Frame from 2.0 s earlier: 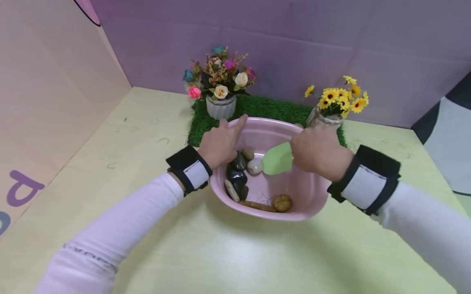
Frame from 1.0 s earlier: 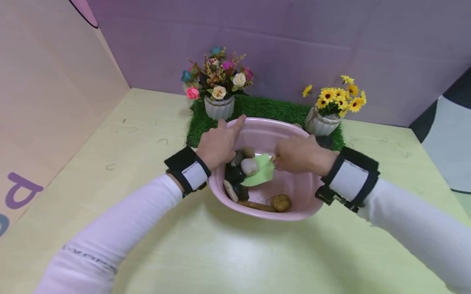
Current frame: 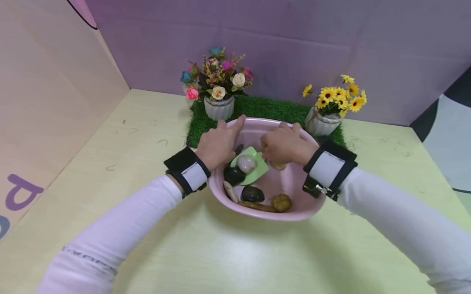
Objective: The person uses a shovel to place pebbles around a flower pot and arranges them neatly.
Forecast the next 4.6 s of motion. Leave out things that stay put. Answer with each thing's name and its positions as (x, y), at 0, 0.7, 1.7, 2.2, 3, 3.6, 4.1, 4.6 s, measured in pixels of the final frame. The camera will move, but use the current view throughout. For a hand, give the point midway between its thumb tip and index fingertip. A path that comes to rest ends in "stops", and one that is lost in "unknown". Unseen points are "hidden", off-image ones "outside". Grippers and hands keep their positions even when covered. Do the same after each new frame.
small green shovel: (255, 167) (250, 168) (258, 176) (273, 158) (282, 124) (285, 108) stops
round white pebble: (247, 163) (253, 175) (262, 184) (278, 164) (285, 128) (290, 112) (288, 106) (284, 107)
large glossy black pebble: (234, 176) (234, 176) (239, 184) (249, 162) (260, 123) (268, 103) (270, 96) (269, 98)
right hand: (265, 155) (265, 162) (275, 169) (291, 151) (304, 123) (308, 108) (307, 105) (304, 108)

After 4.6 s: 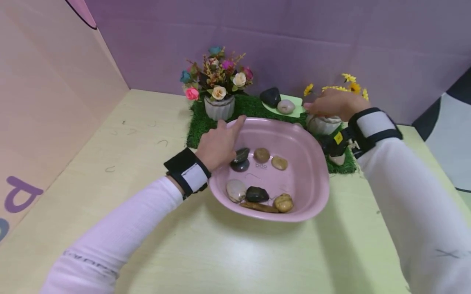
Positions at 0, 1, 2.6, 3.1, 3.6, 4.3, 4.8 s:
small green shovel: (286, 104) (281, 113) hidden hidden (285, 122) (287, 95) (268, 129)
round white pebble: (286, 107) (276, 117) hidden hidden hidden hidden hidden
large glossy black pebble: (270, 97) (263, 109) hidden hidden hidden hidden hidden
right hand: (305, 107) (297, 121) unknown

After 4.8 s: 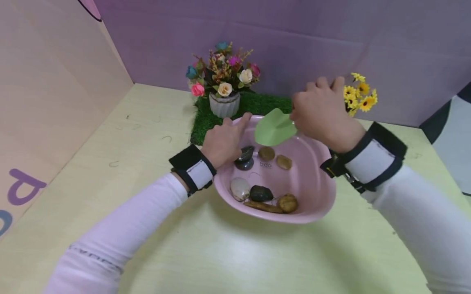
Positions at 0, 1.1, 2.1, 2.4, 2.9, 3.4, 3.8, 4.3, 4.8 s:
small green shovel: (274, 128) (263, 149) (258, 161) (258, 168) (258, 176) (259, 178) stops
dark oval pebble: (246, 153) (249, 164) (244, 167) (243, 175) (242, 180) (241, 178) (241, 176) (243, 172) (250, 170)
flat round grey pebble: (244, 163) (240, 172) (239, 181) (240, 192) (242, 194) (243, 193) (243, 193) (246, 190) (247, 190)
right hand: (299, 113) (286, 137) (276, 153) (274, 157) (272, 166) (273, 169) (275, 168) stops

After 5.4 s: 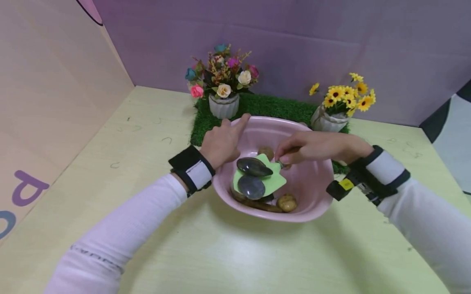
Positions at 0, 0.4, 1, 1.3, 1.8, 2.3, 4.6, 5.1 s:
small green shovel: (264, 176) (282, 155) (285, 133) (280, 119) (277, 97) (277, 101) hidden hidden
dark oval pebble: (254, 167) (272, 147) (278, 123) (274, 109) (280, 93) (282, 100) hidden hidden
flat round grey pebble: (251, 187) (267, 164) (271, 137) (263, 119) (263, 97) (263, 100) hidden hidden
right hand: (279, 162) (295, 146) (304, 127) (300, 116) (302, 97) (302, 101) unknown

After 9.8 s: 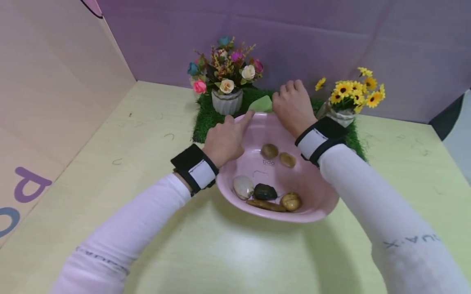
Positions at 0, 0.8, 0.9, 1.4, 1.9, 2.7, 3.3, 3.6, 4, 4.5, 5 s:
small green shovel: (261, 105) (286, 78) (287, 75) (292, 101) (274, 129) (275, 143) (270, 157) (260, 150) (268, 165) (271, 178) (270, 180)
round brown pebble: (269, 151) (269, 151) (269, 151) (269, 151) (269, 151) (265, 161) (255, 175) (254, 173) (260, 179) (251, 189) (244, 191)
right hand: (284, 100) (314, 74) (317, 72) (321, 85) (296, 114) (291, 131) (283, 140) (272, 135) (277, 148) (279, 166) (280, 166)

